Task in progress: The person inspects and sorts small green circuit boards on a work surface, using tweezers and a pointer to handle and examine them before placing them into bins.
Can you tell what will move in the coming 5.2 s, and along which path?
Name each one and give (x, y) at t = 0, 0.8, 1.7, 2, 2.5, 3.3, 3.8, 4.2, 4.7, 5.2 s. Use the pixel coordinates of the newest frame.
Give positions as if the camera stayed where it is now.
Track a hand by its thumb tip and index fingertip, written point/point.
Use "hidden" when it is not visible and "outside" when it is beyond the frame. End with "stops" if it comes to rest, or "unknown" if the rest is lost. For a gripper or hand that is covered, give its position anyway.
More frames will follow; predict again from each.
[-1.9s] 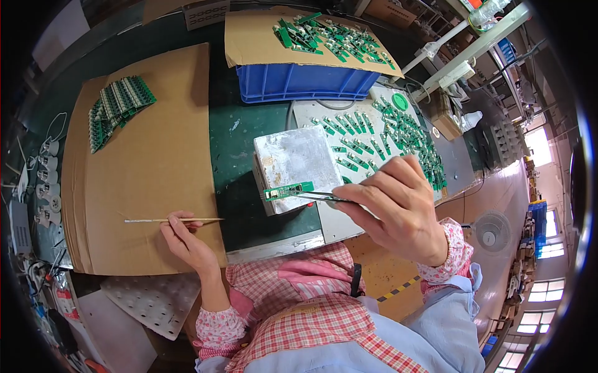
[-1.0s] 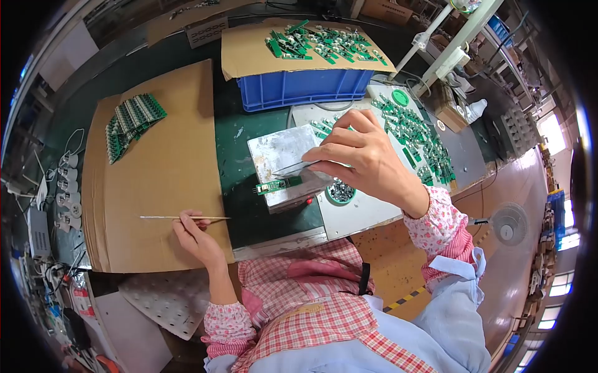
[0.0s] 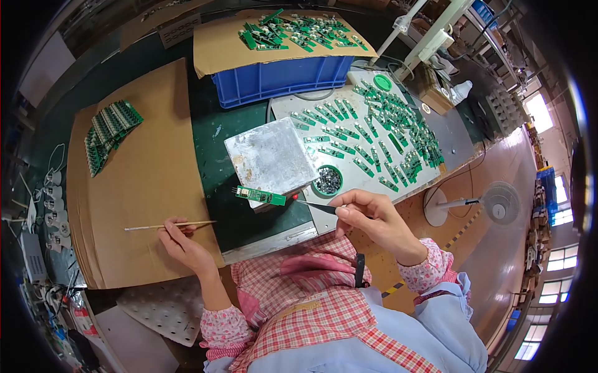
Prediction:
black tweezers: (320, 207) (322, 208) (378, 195) (380, 197) (401, 208) (282, 268) (235, 270) (165, 215) (167, 209) (155, 199)
thin wooden pointer stick: (170, 226) (170, 226) (170, 224) (171, 223) (170, 222) (143, 278) (117, 224) (115, 210) (124, 207) (112, 199)
small green circuit board: (260, 196) (275, 196) (363, 178) stops
left hand: (166, 224)/(179, 222) (165, 225)/(176, 221) (167, 222)/(176, 216) (167, 221)/(178, 217) (164, 219)/(174, 215) (152, 282)/(158, 275) (120, 232)/(116, 227) (120, 226)/(115, 220) (124, 224)/(117, 217) (111, 212)/(104, 206)
right hand: (340, 212)/(330, 209) (342, 209)/(330, 208) (389, 200)/(382, 199) (391, 200)/(383, 202) (410, 216)/(400, 215) (299, 275)/(291, 272) (246, 282)/(242, 269) (173, 226)/(174, 218) (176, 218)/(178, 211) (173, 231)/(171, 221)

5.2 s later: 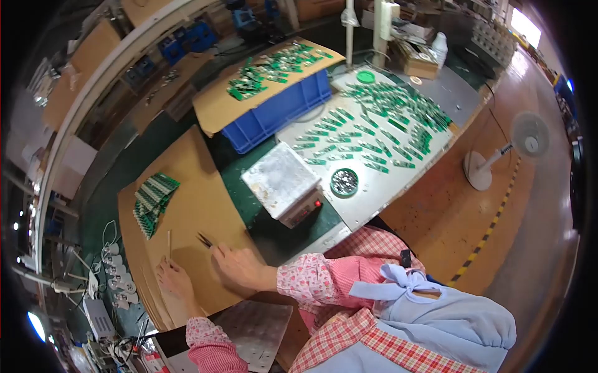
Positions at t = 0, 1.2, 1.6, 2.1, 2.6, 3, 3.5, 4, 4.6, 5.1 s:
left hand: (170, 262)/(163, 258) (308, 318)/(317, 314) (292, 305)/(306, 300) (302, 290)/(314, 290) (343, 234)/(352, 239) (374, 234)/(382, 238) (397, 266)/(404, 266) (411, 260)/(419, 263) (458, 171)/(458, 168) (458, 151)/(458, 146)
right hand: (226, 262)/(222, 254) (399, 257)/(399, 259) (406, 262)/(406, 265) (415, 283)/(413, 287) (422, 258)/(419, 261) (466, 241)/(463, 245) (462, 219)/(460, 223) (470, 211)/(468, 215) (475, 118)/(474, 112) (454, 95)/(449, 85)

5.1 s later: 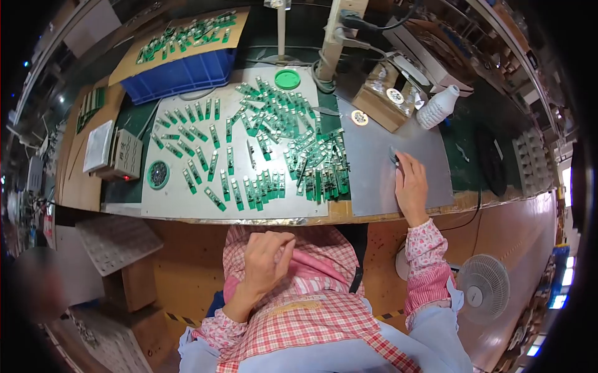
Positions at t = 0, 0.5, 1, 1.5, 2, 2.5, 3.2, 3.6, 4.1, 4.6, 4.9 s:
bunch of green circuit boards: (321, 166) (321, 166) (321, 162) (319, 163) (318, 162) (325, 145) (329, 142) (397, 144) (426, 153) (416, 160) (423, 161)
left hand: (289, 242)/(287, 237) (225, 228)/(208, 216) (293, 206)/(277, 178) (306, 185)/(288, 147) (303, 189)/(297, 147) (310, 159)/(303, 144) (324, 147)/(324, 141) (401, 141)/(399, 133) (435, 154)/(433, 148) (371, 159)/(367, 151) (310, 119)/(308, 108)
right hand: (395, 172)/(397, 155) (330, 192)/(358, 168) (316, 188)/(352, 156) (325, 173)/(359, 148) (311, 176)/(349, 148) (316, 152)/(340, 141) (330, 141)/(333, 147) (407, 137)/(401, 140) (431, 153)/(438, 148) (417, 147)/(425, 137) (339, 135)/(346, 121)

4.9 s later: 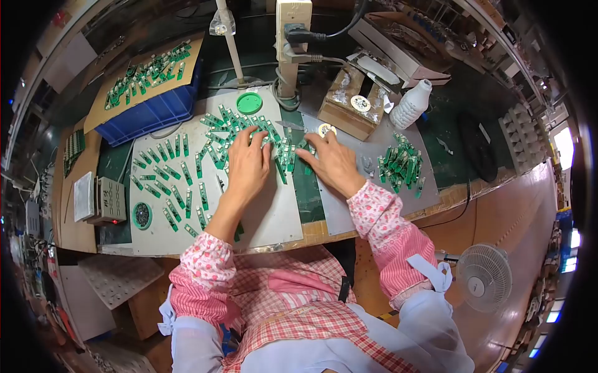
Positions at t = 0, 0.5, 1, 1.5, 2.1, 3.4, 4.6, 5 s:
bunch of green circuit boards: (238, 133) (235, 134) (240, 141) (234, 147) (244, 145) (299, 162) (403, 168) (408, 163)
left hand: (271, 146)/(268, 134) (271, 156)/(269, 143) (278, 113)/(277, 108) (216, 180)/(208, 143) (232, 179)/(225, 131) (305, 184)/(300, 140) (386, 192)/(381, 172) (273, 175)/(275, 156)
right hand: (304, 156)/(311, 139) (290, 149)/(298, 133) (286, 143)/(293, 138) (248, 162)/(271, 128) (259, 161)/(272, 119) (308, 165)/(304, 142) (424, 157)/(429, 149) (316, 149)/(321, 139)

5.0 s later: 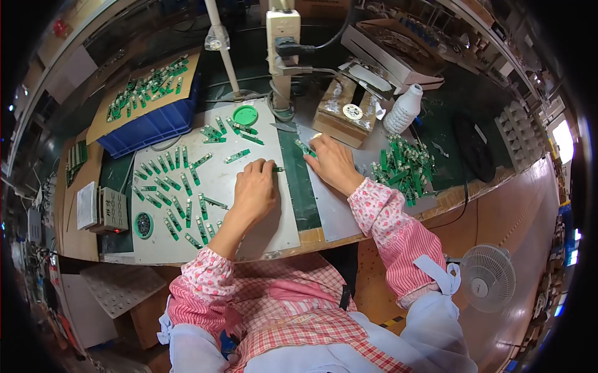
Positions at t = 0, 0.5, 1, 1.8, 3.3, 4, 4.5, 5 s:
small bunch of green circuit boards: (227, 133) (243, 142) (246, 148) (235, 145) (388, 169) hidden hidden hidden
small green circuit board: (306, 148) (290, 146) hidden hidden hidden hidden hidden hidden
left hand: (269, 185)/(271, 166) (228, 135)/(228, 118) (237, 148)/(238, 135) (210, 152)/(223, 134) (367, 164)/(368, 157) (196, 268)/(183, 259) (180, 241)/(162, 230) (193, 249)/(164, 222)
right hand: (311, 158)/(315, 148) (294, 154)/(295, 146) (244, 170)/(248, 126) (231, 162)/(246, 134) (386, 164)/(396, 151) (261, 226)/(265, 186) (222, 238)/(224, 194) (216, 224)/(218, 182)

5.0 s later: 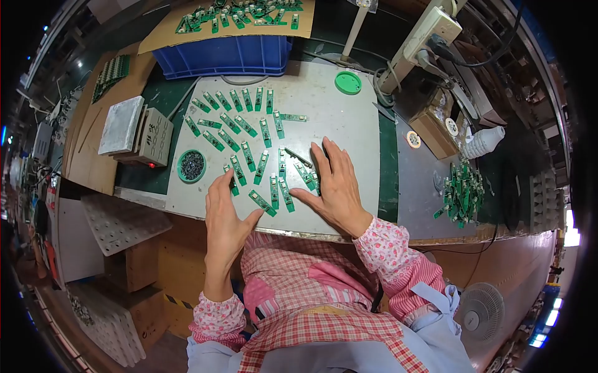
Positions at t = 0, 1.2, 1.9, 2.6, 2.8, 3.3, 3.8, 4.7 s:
bunch of green circuit boards: (239, 114) (253, 114) (345, 134) stops
bunch of green circuit boards: (278, 186) (276, 165) (276, 165) (274, 194) (280, 198) (300, 187) (311, 178) (327, 184)
small green circuit board: (192, 125) (192, 125) (192, 125) (235, 121) (254, 146) (257, 159) (257, 159) (265, 203)
left hand: (258, 212)/(231, 171) (249, 126)/(242, 103) (332, 130)/(334, 114) (226, 121)/(233, 116) (247, 144)/(251, 138) (249, 216)/(243, 199) (257, 189)/(258, 173) (258, 213)/(252, 207)
right hand: (297, 191)/(319, 145) (263, 120)/(255, 104) (355, 136)/(348, 116) (250, 188)/(239, 167) (269, 197)/(256, 177) (281, 221)/(277, 203) (315, 209)/(314, 203) (352, 231)/(347, 218)

